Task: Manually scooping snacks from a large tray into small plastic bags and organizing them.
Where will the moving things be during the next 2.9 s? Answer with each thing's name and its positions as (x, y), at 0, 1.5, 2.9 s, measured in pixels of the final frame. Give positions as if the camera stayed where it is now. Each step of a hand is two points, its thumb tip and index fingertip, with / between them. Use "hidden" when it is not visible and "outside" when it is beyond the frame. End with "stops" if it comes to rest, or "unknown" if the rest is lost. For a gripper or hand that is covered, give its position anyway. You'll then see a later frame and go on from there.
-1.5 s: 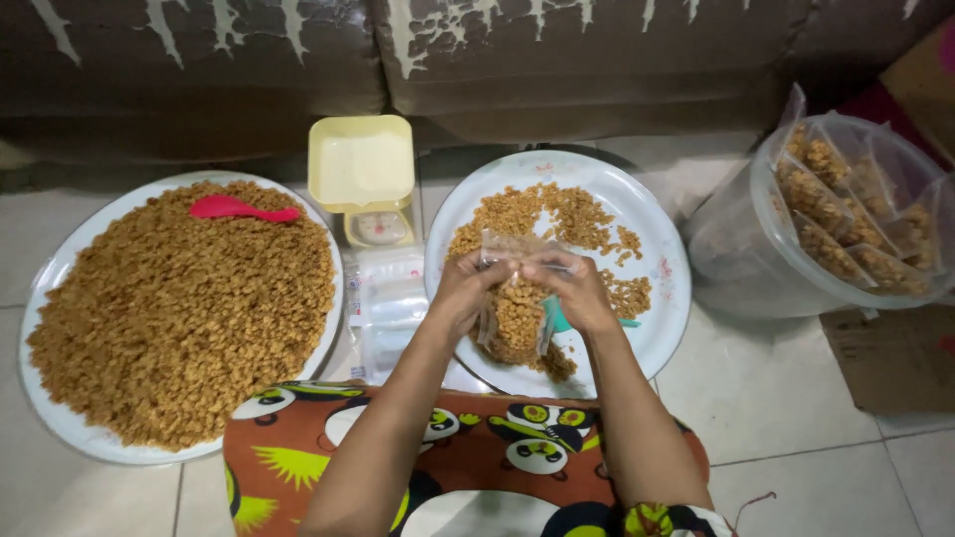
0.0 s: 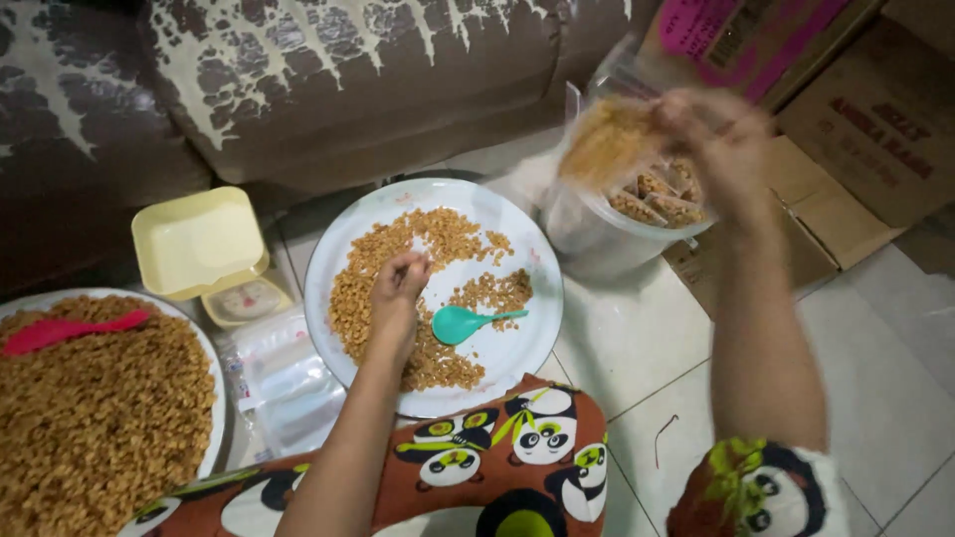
clear plastic bag of snacks: (609, 139) (658, 150) (672, 176)
left hand: (422, 262)/(420, 257) (412, 305)/(408, 300) (419, 308)/(412, 302)
right hand: (661, 106)/(665, 103) (647, 116)/(658, 94) (674, 151)/(703, 109)

